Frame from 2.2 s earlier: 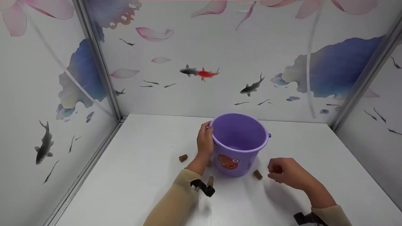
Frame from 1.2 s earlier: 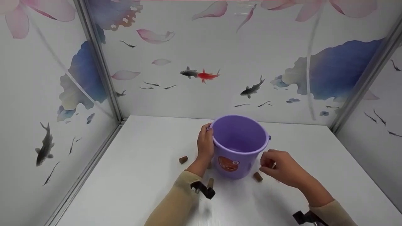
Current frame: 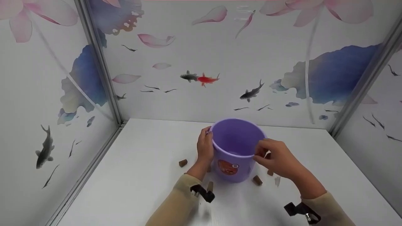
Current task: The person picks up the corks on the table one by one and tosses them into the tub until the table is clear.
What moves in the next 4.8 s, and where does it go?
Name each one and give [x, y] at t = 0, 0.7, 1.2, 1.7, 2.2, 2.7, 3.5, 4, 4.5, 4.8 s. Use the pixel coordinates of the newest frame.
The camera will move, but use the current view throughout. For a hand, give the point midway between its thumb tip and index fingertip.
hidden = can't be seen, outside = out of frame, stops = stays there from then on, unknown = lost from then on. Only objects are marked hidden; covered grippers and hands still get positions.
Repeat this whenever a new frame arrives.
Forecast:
right hand: [258, 158] [258, 132] [257, 122] [250, 121] [246, 124] [249, 125] [269, 130] [276, 137] [283, 141] [284, 146]

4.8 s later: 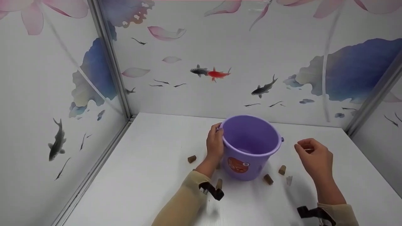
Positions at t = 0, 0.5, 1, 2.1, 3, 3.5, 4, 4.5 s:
right hand: [298, 145] [294, 149] [288, 155] [284, 162] [282, 166] stops

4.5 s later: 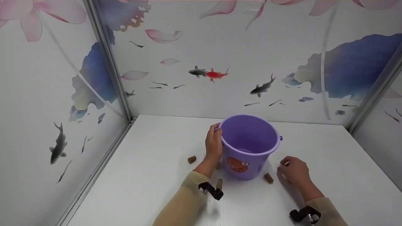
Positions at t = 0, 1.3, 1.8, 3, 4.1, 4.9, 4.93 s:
small brown cork: hidden hidden [284, 160] [300, 144] hidden hidden hidden
right hand: [283, 167] [284, 164] [281, 160] [296, 143] [294, 128] [288, 120] [288, 120]

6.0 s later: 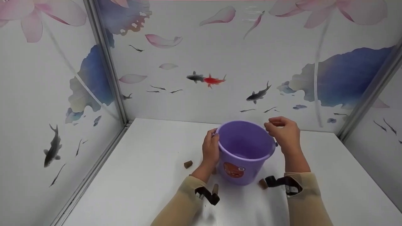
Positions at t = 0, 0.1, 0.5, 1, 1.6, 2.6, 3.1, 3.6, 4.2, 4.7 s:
right hand: [268, 123] [268, 122] [259, 123] [256, 125] [256, 128] [272, 134] [279, 142] [287, 149] [290, 151] [288, 156]

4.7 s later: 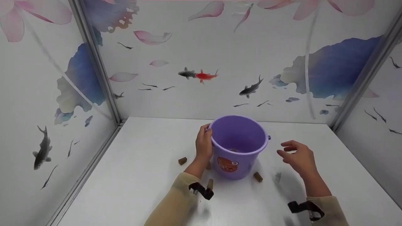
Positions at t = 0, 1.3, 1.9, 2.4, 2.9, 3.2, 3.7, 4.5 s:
right hand: [281, 149] [271, 157] [267, 161] [264, 165] [262, 169] [260, 172] [257, 174] [257, 178]

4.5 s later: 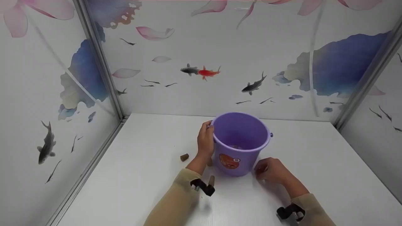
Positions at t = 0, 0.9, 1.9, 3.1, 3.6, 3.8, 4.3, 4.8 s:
small brown cork: [259, 173] [259, 173] [261, 170] [278, 154] [284, 144] [285, 141] [287, 133] [285, 126]
right hand: [258, 175] [260, 175] [262, 171] [278, 153] [283, 141] [284, 139] [286, 131] [284, 124]

